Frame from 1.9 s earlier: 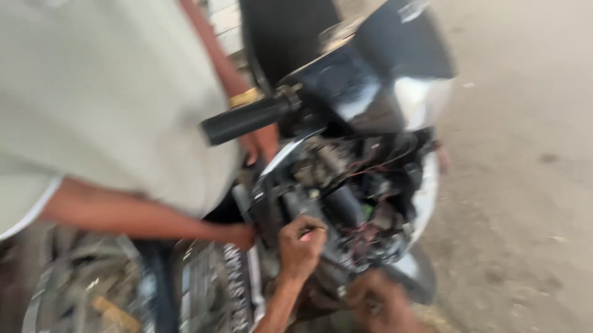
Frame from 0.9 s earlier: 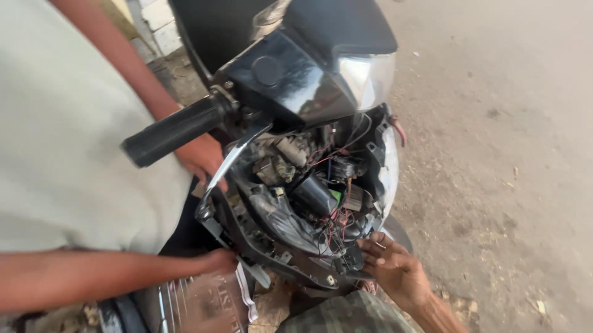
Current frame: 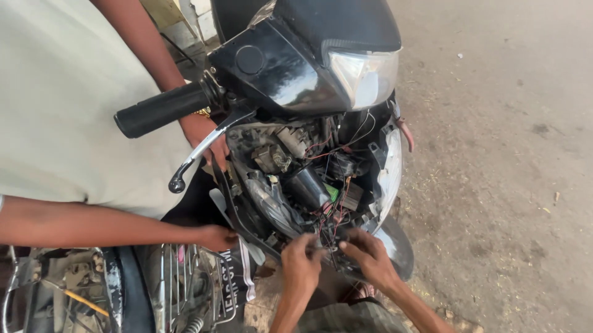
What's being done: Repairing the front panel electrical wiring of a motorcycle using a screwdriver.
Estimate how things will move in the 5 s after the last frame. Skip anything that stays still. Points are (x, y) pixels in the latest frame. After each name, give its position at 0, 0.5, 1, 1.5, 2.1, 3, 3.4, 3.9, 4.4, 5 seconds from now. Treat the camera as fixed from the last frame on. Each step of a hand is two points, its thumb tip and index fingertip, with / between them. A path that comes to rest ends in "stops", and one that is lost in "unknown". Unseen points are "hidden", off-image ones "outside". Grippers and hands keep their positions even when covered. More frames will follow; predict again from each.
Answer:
left hand: (325, 250)/(319, 236) (309, 228)/(307, 226) (306, 223)/(302, 221) (316, 224)/(310, 219) (315, 219)/(319, 221) (318, 223)/(317, 219) (320, 222)/(317, 215) (319, 223)/(316, 220) stops
right hand: (342, 246)/(341, 242) (326, 237)/(323, 232) (323, 238)/(324, 236) (328, 244)/(328, 239) (328, 246)/(328, 243) (325, 221)/(324, 222) (323, 219)/(327, 224) (323, 219)/(334, 226) (320, 226)/(320, 222) (318, 221)/(322, 223)

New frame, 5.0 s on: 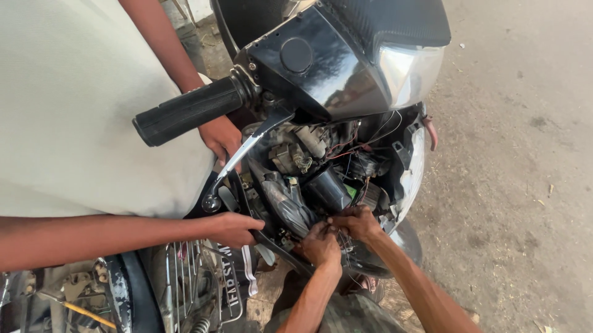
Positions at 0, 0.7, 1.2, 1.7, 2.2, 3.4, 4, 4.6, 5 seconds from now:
bundle of thin red and black wires: (340, 228) (340, 223) (343, 221) (340, 218) (342, 220) (332, 229) (347, 225) (352, 233) (339, 214)
left hand: (333, 226)/(331, 221) (329, 216)/(332, 220) (331, 215)/(337, 221) (331, 219)/(332, 217) (334, 218)/(332, 215) (326, 240)/(313, 237) (319, 217)/(322, 228) (304, 197)/(308, 197) (305, 189)/(298, 167)
right hand: (332, 221)/(336, 223) (341, 217)/(336, 222) (349, 217)/(340, 224) (335, 216)/(341, 222) (348, 213)/(346, 227) (337, 220)/(344, 220) (348, 262)/(341, 259) (358, 222)/(356, 213) (330, 187)/(332, 181)

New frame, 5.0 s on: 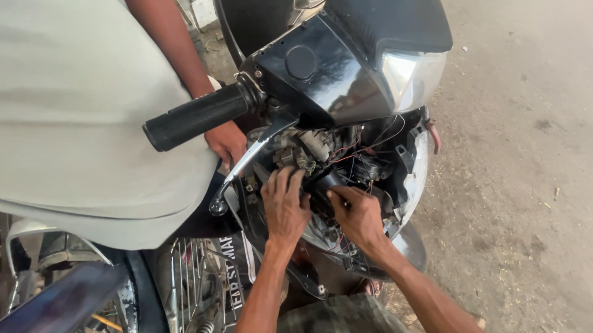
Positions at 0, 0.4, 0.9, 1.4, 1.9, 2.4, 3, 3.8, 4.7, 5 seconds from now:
left hand: (307, 195)/(300, 173) (306, 186)/(304, 177) (341, 206)/(336, 207) (288, 196)/(303, 207) (278, 181)/(290, 192) (279, 180)/(281, 196) (302, 195)/(292, 212) (256, 158)/(249, 164) (258, 144)/(255, 147) (269, 148)/(265, 149)
right hand: (332, 194)/(334, 188) (318, 189)/(320, 187) (336, 161)/(340, 164) (335, 163)/(332, 163) (317, 213)/(309, 192) (315, 211)/(310, 192) (320, 187)/(316, 176) (282, 255)/(281, 238) (293, 202)/(304, 177) (289, 204)/(303, 180)

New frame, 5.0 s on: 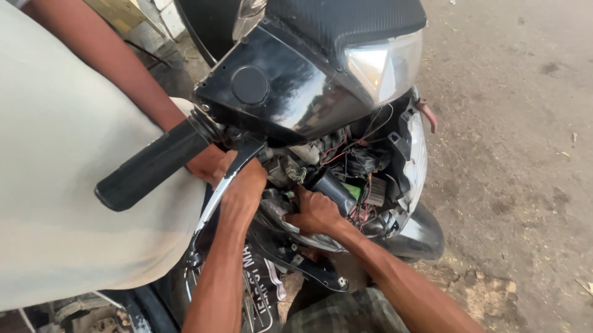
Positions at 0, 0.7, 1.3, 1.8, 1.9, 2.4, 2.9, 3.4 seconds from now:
red-handled pliers: (427, 112) (426, 103) (546, 61) (351, 231) (325, 240) (283, 225) (271, 225) (275, 234)
left hand: (255, 165)/(251, 167) (248, 164)/(249, 167) (242, 180)/(245, 177) (256, 202)/(256, 193) (254, 203)/(252, 197) (252, 217)/(242, 204) (256, 222)/(255, 219) (258, 226)/(260, 227)
right hand: (287, 218)/(298, 189) (421, 107)/(422, 104) (543, 81)/(531, 75) (358, 261)/(350, 245) (331, 260)/(322, 247) (292, 245)/(287, 237) (281, 240)/(285, 240) (282, 246)/(293, 243)

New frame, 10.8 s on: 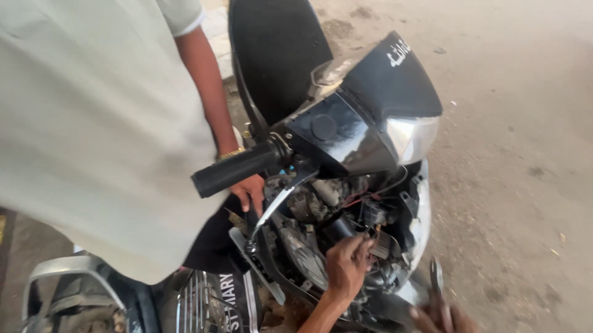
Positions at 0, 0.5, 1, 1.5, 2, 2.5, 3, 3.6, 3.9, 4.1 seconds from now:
red-handled pliers: hidden (417, 237) (402, 252) (389, 246) (391, 257) (392, 257) (391, 262) (393, 259) (392, 265) (391, 265)
bundle of thin red and black wires: (371, 247) (375, 261) (377, 247) (366, 245) (370, 245) (370, 247) (372, 249) stops
left hand: (366, 241)/(366, 236) (379, 267)/(375, 245) (377, 233)/(382, 226) (365, 232)/(373, 237) (372, 238)/(370, 234) (370, 244)/(372, 243) (372, 245)/(374, 243) (373, 247)/(377, 252) (374, 245)/(373, 248) (374, 246)/(374, 245)

